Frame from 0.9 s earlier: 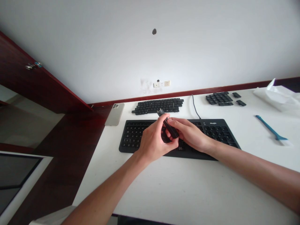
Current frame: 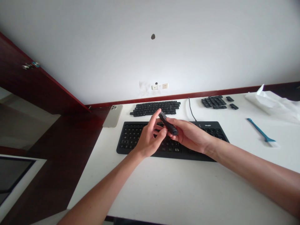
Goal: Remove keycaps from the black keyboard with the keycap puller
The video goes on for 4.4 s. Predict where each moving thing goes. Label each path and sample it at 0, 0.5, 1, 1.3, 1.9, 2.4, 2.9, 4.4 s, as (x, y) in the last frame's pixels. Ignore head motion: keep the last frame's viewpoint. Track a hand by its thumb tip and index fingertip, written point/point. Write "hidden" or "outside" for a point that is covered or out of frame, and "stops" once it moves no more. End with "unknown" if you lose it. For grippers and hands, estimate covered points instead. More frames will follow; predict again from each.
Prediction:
long black spacebar keycap: (168, 124) (175, 110) (176, 118) (184, 107) (185, 107) (185, 108) (207, 114) (191, 138)
left hand: (167, 128)/(162, 110) (162, 129)/(166, 119) (164, 132)/(168, 128) (164, 132)/(169, 129) (164, 132)/(169, 129) (164, 132)/(168, 129) (168, 134)/(170, 128) (185, 156)/(180, 145)
right hand: (166, 118)/(163, 124) (172, 116)/(171, 111) (172, 125)/(172, 121) (179, 112)/(183, 108) (181, 110)/(184, 110) (180, 112)/(182, 110) (204, 116)/(202, 108) (191, 142)/(186, 135)

